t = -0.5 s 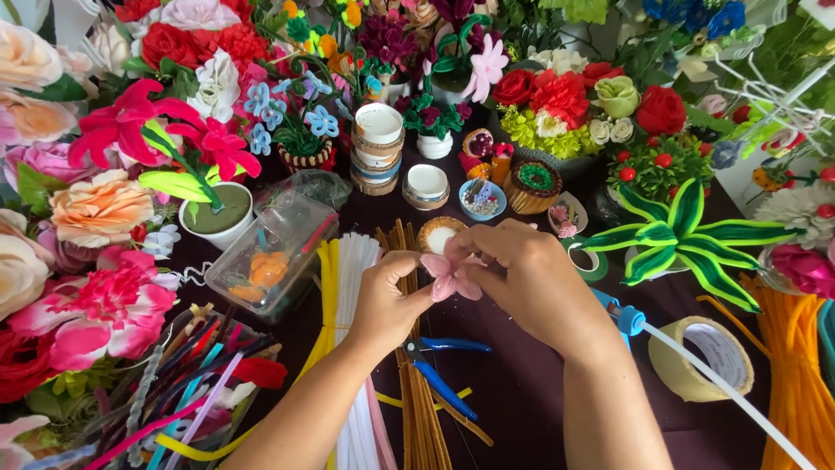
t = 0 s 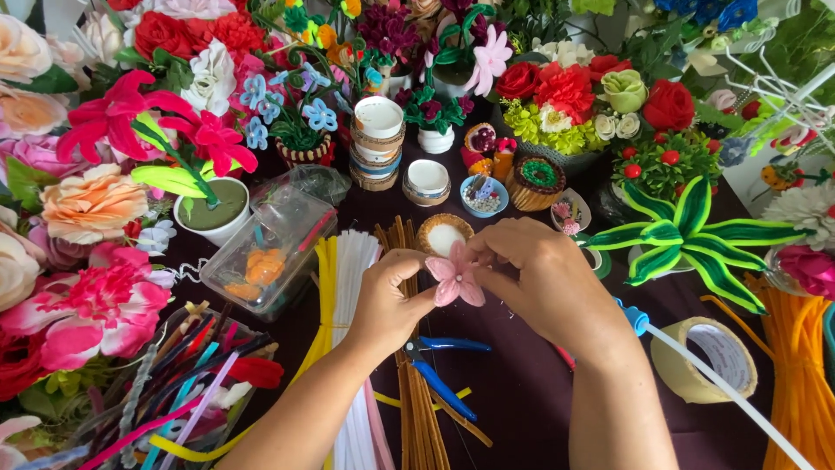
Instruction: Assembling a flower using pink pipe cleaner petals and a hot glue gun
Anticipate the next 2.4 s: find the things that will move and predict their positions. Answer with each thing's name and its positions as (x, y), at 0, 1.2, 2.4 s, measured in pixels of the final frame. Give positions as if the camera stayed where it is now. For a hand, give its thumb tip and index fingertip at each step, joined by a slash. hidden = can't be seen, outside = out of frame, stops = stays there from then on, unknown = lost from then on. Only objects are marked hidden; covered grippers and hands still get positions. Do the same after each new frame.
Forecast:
left hand: (459, 284)/(447, 272) (453, 284)/(454, 277) (437, 273)/(444, 269)
right hand: (469, 273)/(468, 263) (476, 240)/(463, 227) (452, 258)/(459, 235)

